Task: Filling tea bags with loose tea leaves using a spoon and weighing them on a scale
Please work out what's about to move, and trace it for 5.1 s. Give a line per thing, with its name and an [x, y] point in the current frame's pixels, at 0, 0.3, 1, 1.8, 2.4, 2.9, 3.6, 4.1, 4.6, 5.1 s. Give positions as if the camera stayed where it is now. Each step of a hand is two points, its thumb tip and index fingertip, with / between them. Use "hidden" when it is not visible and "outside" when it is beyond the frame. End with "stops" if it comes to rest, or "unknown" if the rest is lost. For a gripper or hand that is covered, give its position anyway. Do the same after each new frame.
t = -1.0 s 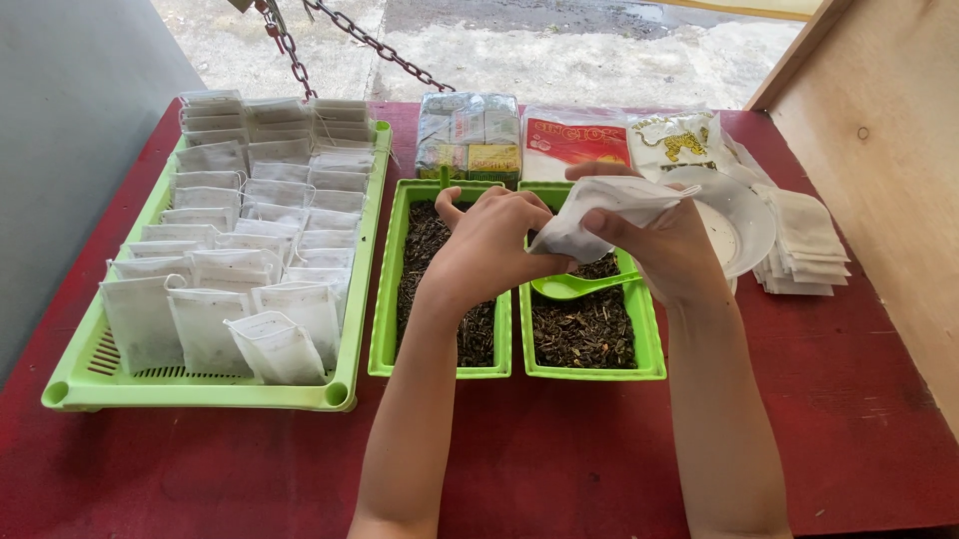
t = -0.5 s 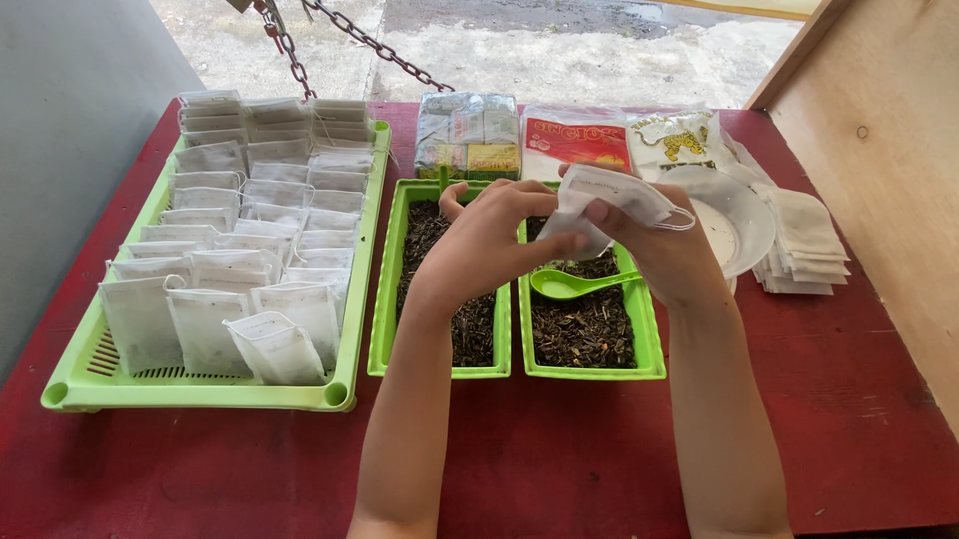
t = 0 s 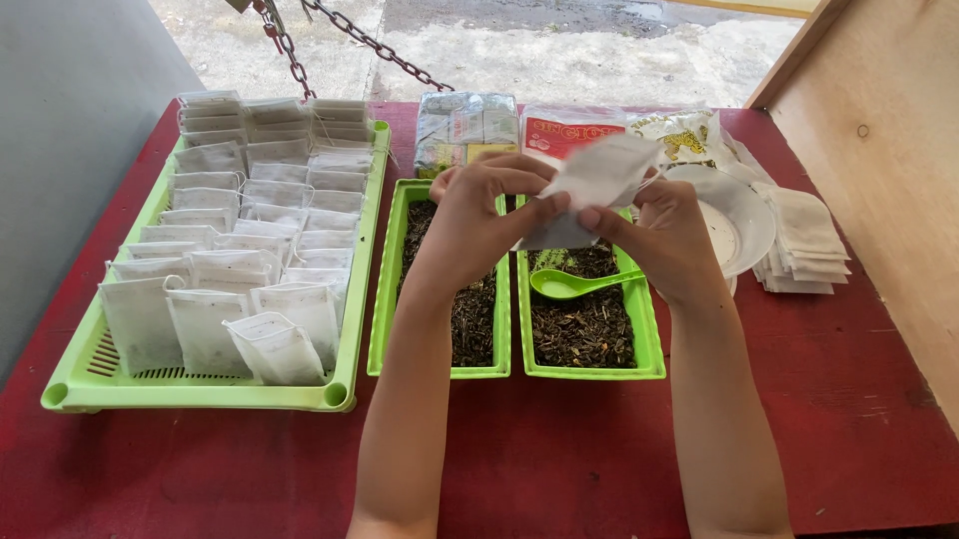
white tea bag filled with tea leaves: [592, 189] [595, 184] [580, 191] [581, 204] [697, 183] [713, 201] [710, 187] [710, 187] [706, 188] [714, 167]
left hand: [561, 194]/[561, 201] [576, 222]/[572, 211] [568, 199]/[571, 193] [545, 193]/[549, 197] [667, 166]/[665, 170] [684, 178]/[684, 174] [660, 178]/[656, 171] [680, 195]/[672, 183] [674, 197]/[668, 192] [678, 177]/[669, 177]
right hand: [567, 215]/[579, 209] [584, 197]/[608, 208] [575, 205]/[586, 211] [611, 204]/[612, 202] [734, 184]/[746, 176] [749, 205]/[759, 202] [793, 218]/[792, 213] [746, 217]/[747, 206] [729, 206]/[730, 205] [740, 187]/[749, 186]

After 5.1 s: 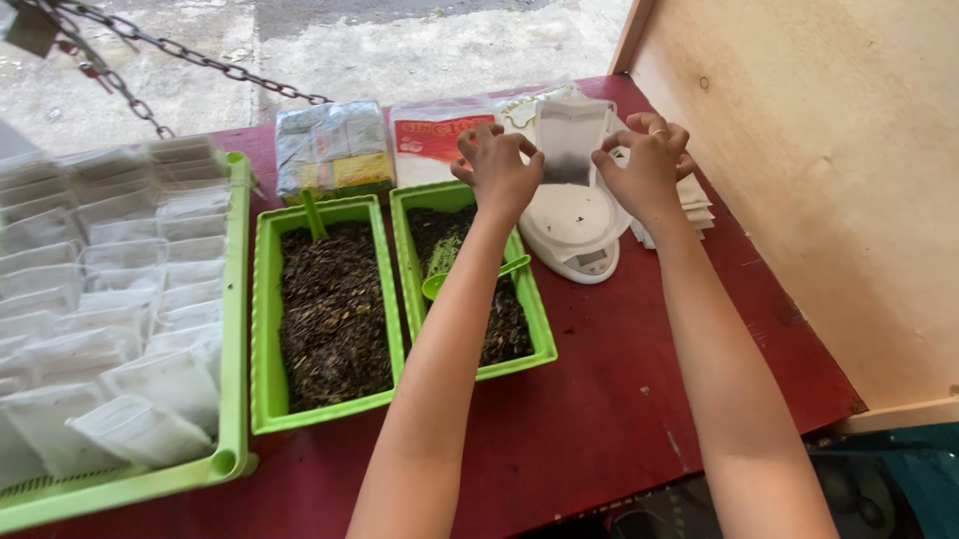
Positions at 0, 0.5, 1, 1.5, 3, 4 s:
white tea bag filled with tea leaves: [569, 144] [339, 186] outside [11, 476] [66, 471] [66, 471]
empty white tea bag: [691, 190] [691, 190] hidden hidden [667, 185] [617, 122]
left hand: [540, 160]/[532, 160] [304, 203]/[301, 205] outside outside [642, 173]/[641, 179] [621, 150]/[618, 154]
right hand: [597, 158]/[606, 155] [377, 205]/[389, 200] [52, 394]/[67, 378] [69, 451]/[79, 439] [663, 181]/[666, 176] [634, 134]/[638, 132]

